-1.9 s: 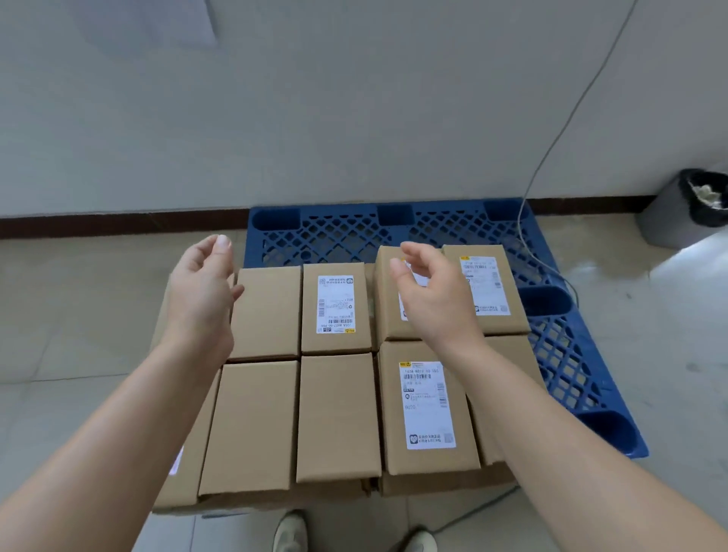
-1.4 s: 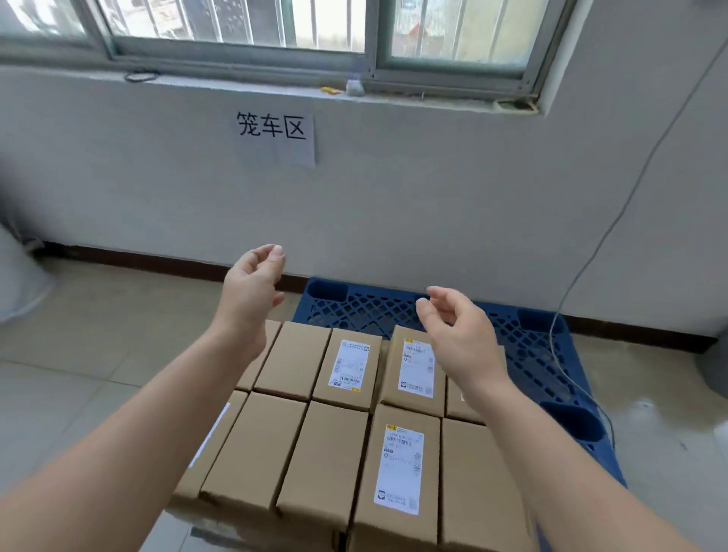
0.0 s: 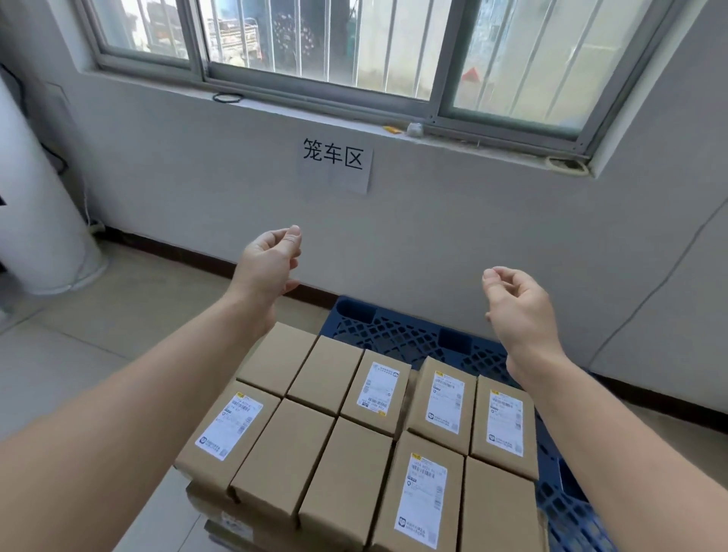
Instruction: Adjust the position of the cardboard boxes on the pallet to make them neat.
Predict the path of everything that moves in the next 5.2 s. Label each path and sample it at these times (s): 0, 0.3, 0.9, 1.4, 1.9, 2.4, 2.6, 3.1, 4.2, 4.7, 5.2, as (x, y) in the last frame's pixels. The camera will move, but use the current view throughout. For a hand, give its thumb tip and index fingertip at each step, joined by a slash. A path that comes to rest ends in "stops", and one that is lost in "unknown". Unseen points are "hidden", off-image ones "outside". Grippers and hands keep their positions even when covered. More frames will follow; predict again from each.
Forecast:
small cardboard box with shipping label: (227, 430) (227, 430) (227, 430) (227, 430) (227, 430) (227, 430) (227, 430) (227, 430) (220, 464) (215, 490) (216, 496)
plain small cardboard box: (283, 458) (283, 458) (283, 458) (283, 458) (283, 458) (283, 458) (283, 458) (283, 458) (279, 468) (274, 488) (274, 493)
plain small cardboard box: (346, 480) (346, 480) (346, 480) (346, 480) (346, 480) (346, 480) (346, 480) (346, 480) (340, 493) (333, 510) (332, 521)
large flat taped carton with label: (256, 527) (256, 527) (256, 527) (256, 527) (256, 527) (256, 527) (273, 529) (285, 506) (304, 483) stops
left hand: (298, 228)/(302, 234) (313, 217)/(317, 226) (339, 328)/(342, 343) (316, 403)/(319, 419) (251, 502)/(255, 515) (226, 533)/(227, 533) (208, 514)/(199, 512) (205, 492)/(193, 489) (210, 458)/(171, 455) (201, 479)/(153, 471) (193, 471)/(155, 475)
right hand: (491, 268)/(488, 265) (497, 254)/(491, 257) (540, 344)/(530, 334) (459, 428)/(456, 414) (359, 531)/(369, 508) outside outside outside (329, 528)/(333, 499) (324, 547)/(328, 516) outside/(328, 520)

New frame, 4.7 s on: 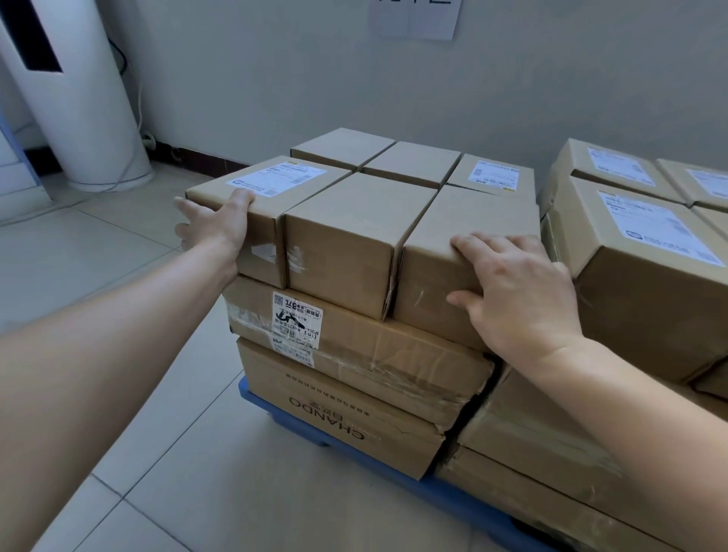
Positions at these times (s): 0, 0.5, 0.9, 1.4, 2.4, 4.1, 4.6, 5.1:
plain small cardboard box: (355, 228) (355, 228) (342, 216) stops
small cardboard box with shipping label: (643, 256) (643, 256) (643, 256) (643, 256) (625, 277) (610, 276) (600, 275) (600, 275)
plain small cardboard box: (717, 228) (717, 228) (717, 228) (717, 228) outside outside outside outside
left hand: (247, 187)/(177, 196) (236, 178)/(179, 201) (306, 131)/(247, 108) (651, 174)/(584, 165) (711, 253)/(596, 219) (617, 224)/(586, 197) (639, 222)/(600, 197) (613, 221)/(583, 209)
right hand: (447, 288)/(455, 237) (451, 291)/(459, 234) (471, 274)/(487, 207) outside outside outside outside outside

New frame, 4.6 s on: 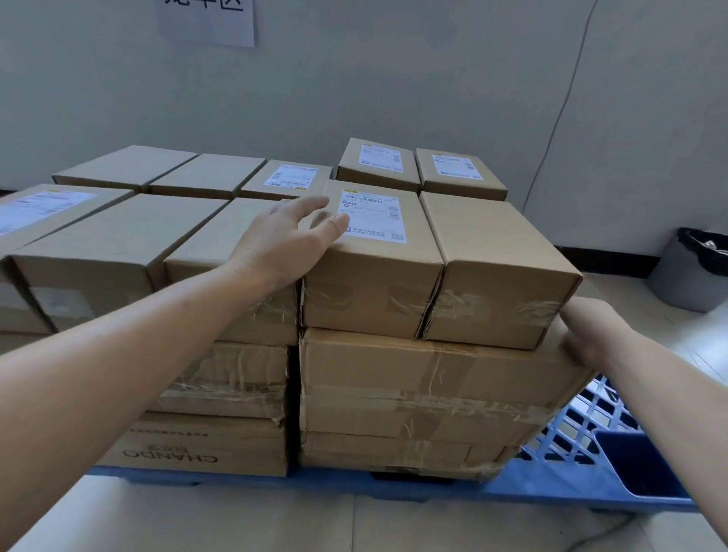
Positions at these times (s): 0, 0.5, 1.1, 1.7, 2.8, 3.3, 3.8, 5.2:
plain small cardboard box: (125, 166) (125, 166) (125, 166) (125, 166) (125, 166) (125, 166) (125, 166) (141, 172)
small cardboard box with shipping label: (379, 163) (379, 163) (379, 163) (379, 163) (378, 159) (378, 174) stops
small cardboard box with shipping label: (458, 172) (458, 172) (458, 172) (458, 172) (454, 178) (456, 192) (453, 181) (453, 181)
left hand: (344, 209)/(330, 191) (328, 211)/(319, 203) (304, 183)/(307, 193) (350, 165)/(343, 174) (347, 150)/(331, 148) (349, 165)/(345, 159) (297, 141)/(297, 146) (167, 167)/(119, 156)
right hand: (566, 312)/(570, 315) (546, 317)/(544, 315) (560, 262)/(558, 273) (424, 174)/(423, 191) (467, 169)/(477, 171) (479, 162)/(485, 170) (356, 121)/(363, 127) (292, 162)/(317, 179)

